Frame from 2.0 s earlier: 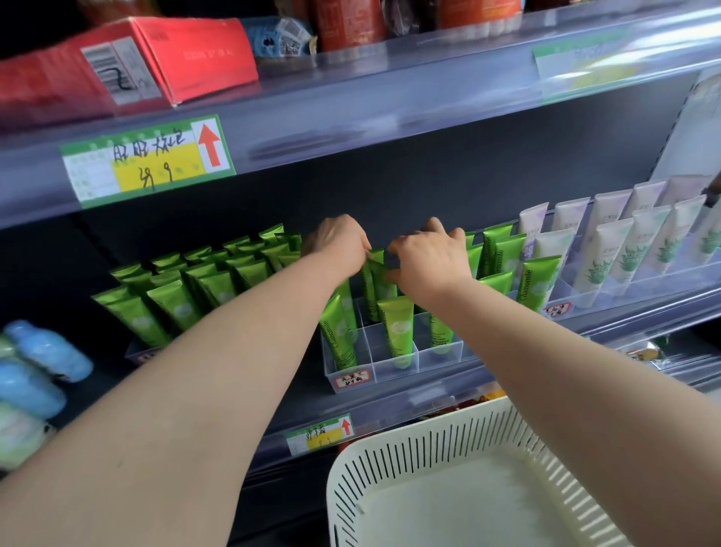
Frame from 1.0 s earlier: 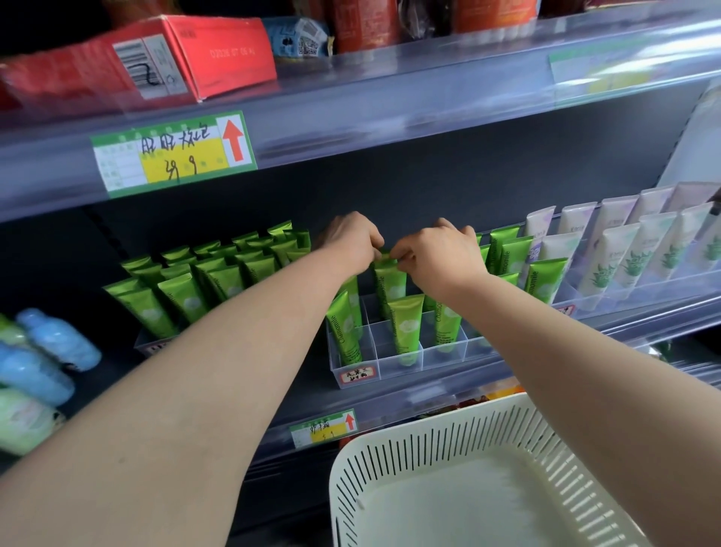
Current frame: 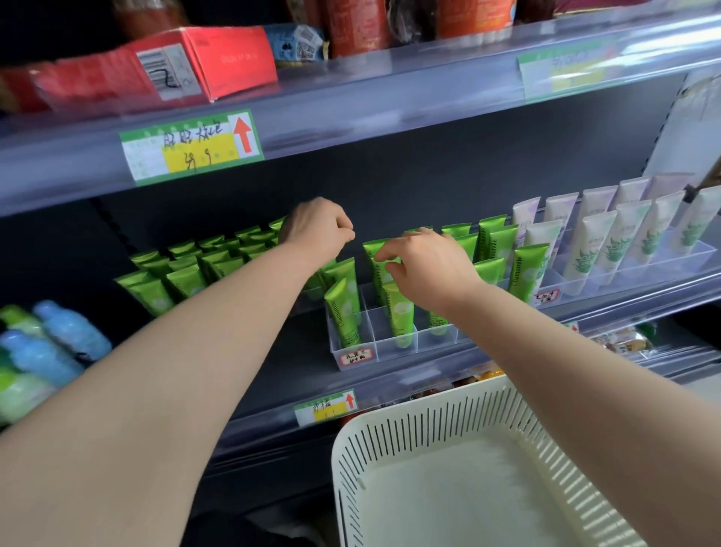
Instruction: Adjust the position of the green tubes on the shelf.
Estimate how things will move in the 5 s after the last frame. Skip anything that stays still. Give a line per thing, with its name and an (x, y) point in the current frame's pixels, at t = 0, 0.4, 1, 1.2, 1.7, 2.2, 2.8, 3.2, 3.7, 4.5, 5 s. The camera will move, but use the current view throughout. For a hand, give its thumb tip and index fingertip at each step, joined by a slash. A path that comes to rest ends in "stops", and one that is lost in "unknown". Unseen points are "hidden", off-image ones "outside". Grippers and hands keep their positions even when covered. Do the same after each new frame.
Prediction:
clear divided tray of green tubes: (220, 288) (220, 288) (220, 288) (220, 288) (220, 288) (220, 288) (220, 288) (220, 288) (230, 304) (226, 314) (218, 331)
green tube: hidden hidden hidden hidden (326, 264) (342, 254) stops
left hand: (351, 232)/(350, 232) (344, 291)/(335, 281) (352, 249)/(338, 256) (344, 264)/(340, 255) (343, 234)/(333, 241) (340, 247)/(337, 240) (327, 235)/(329, 227) (209, 288)/(236, 280) (217, 342)/(213, 310) (214, 346)/(203, 327) (210, 362)/(196, 342)
right hand: (392, 258)/(376, 253) (382, 275)/(368, 271) (373, 274)/(367, 251) (377, 278)/(379, 261) (366, 289)/(373, 266) (358, 297)/(375, 268) (341, 292)/(359, 260) (247, 325)/(266, 291) (244, 337)/(266, 303) (239, 336)/(268, 305) (234, 352)/(264, 325)

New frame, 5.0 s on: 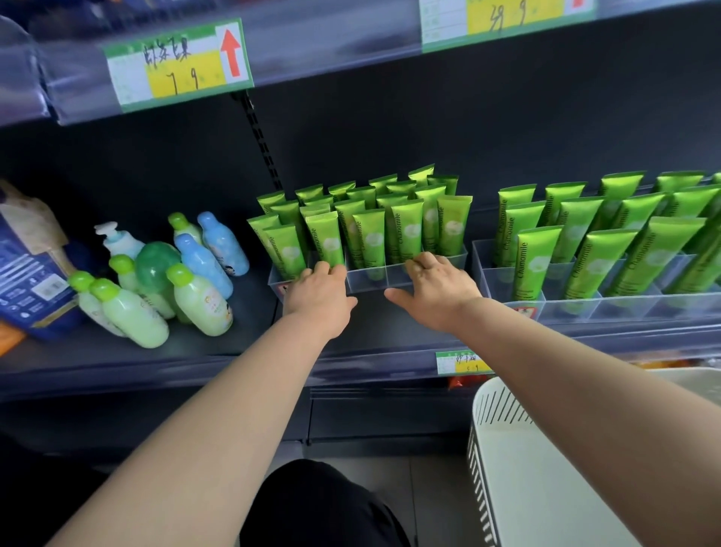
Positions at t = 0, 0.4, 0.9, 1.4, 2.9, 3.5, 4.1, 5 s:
clear divided tray of green tubes: (367, 263) (370, 284) (374, 309) stops
green tube: (453, 224) (453, 224) (453, 224) (453, 224) (480, 282) (479, 291) stops
left hand: (355, 293)/(338, 271) (367, 305)/(338, 289) (377, 332)/(340, 314) (371, 343)/(340, 328) (465, 223)/(463, 223) (440, 201)/(445, 199) (453, 198)/(458, 195) (410, 198)/(411, 192)
right hand: (385, 287)/(408, 265) (390, 310)/(413, 291) (400, 341)/(419, 308) (404, 346)/(421, 322) (492, 249)/(482, 248) (488, 207)/(480, 203) (484, 211)/(478, 211) (452, 232)/(441, 222)

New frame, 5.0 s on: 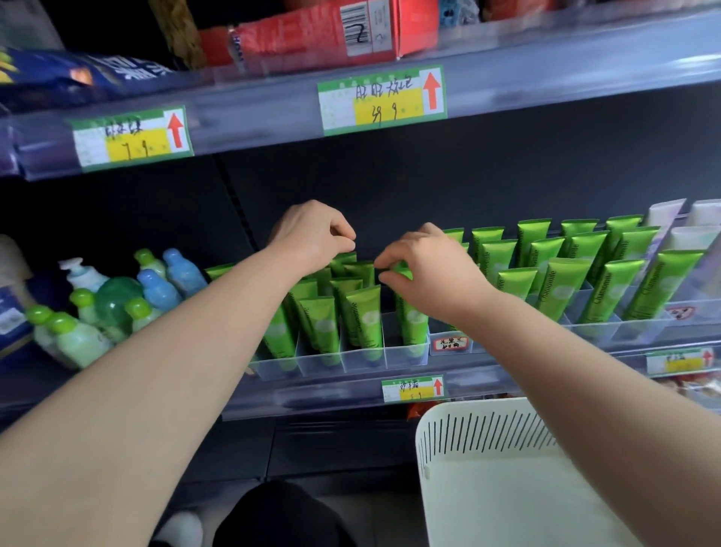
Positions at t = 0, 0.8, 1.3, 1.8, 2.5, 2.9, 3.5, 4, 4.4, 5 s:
left hand: (352, 239)/(353, 234) (357, 245)/(360, 242) (364, 257)/(359, 253) (361, 264)/(361, 258) (365, 274)/(362, 270) (352, 264)/(356, 258) (297, 252)/(309, 247) (324, 252)/(325, 247) (316, 247)/(313, 249) (322, 278)/(319, 277)
right hand: (382, 269)/(374, 261) (380, 288)/(380, 286) (375, 288)/(370, 274) (375, 288)/(368, 270) (380, 284)/(376, 284) (371, 282)/(366, 276) (333, 278)/(330, 279) (329, 310)/(340, 283) (317, 304)/(324, 281) (317, 297)/(319, 290)

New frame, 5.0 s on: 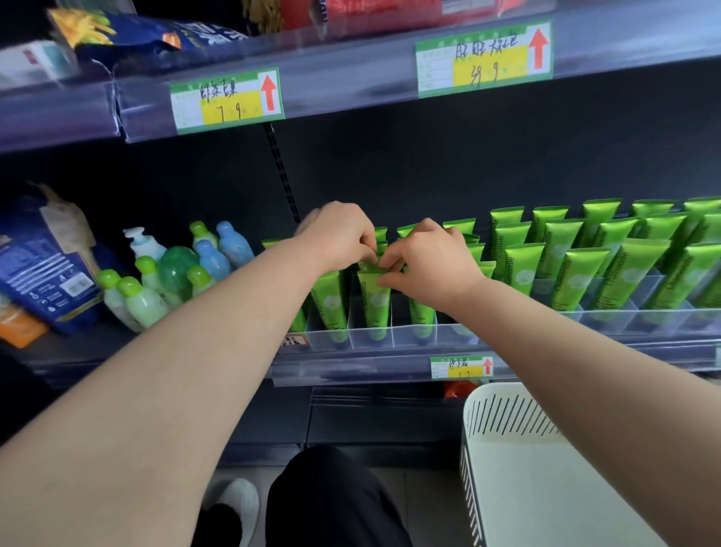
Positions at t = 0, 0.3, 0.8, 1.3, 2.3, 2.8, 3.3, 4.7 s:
green tube: (330, 301) (330, 301) (326, 300) (324, 299) (323, 301) (316, 302) (325, 302) (325, 308)
left hand: (379, 253)/(375, 252) (368, 244)/(370, 239) (301, 231)/(307, 225) (323, 229)/(326, 224) (330, 244)/(330, 242) (323, 257)/(320, 251) (327, 260)/(326, 259) (282, 263)/(281, 262)
right hand: (377, 271)/(377, 264) (374, 269)/(377, 253) (334, 263)/(328, 256) (350, 246)/(345, 247) (334, 262)/(332, 274) (330, 267)/(328, 257) (330, 271)/(327, 273) (296, 276)/(302, 264)

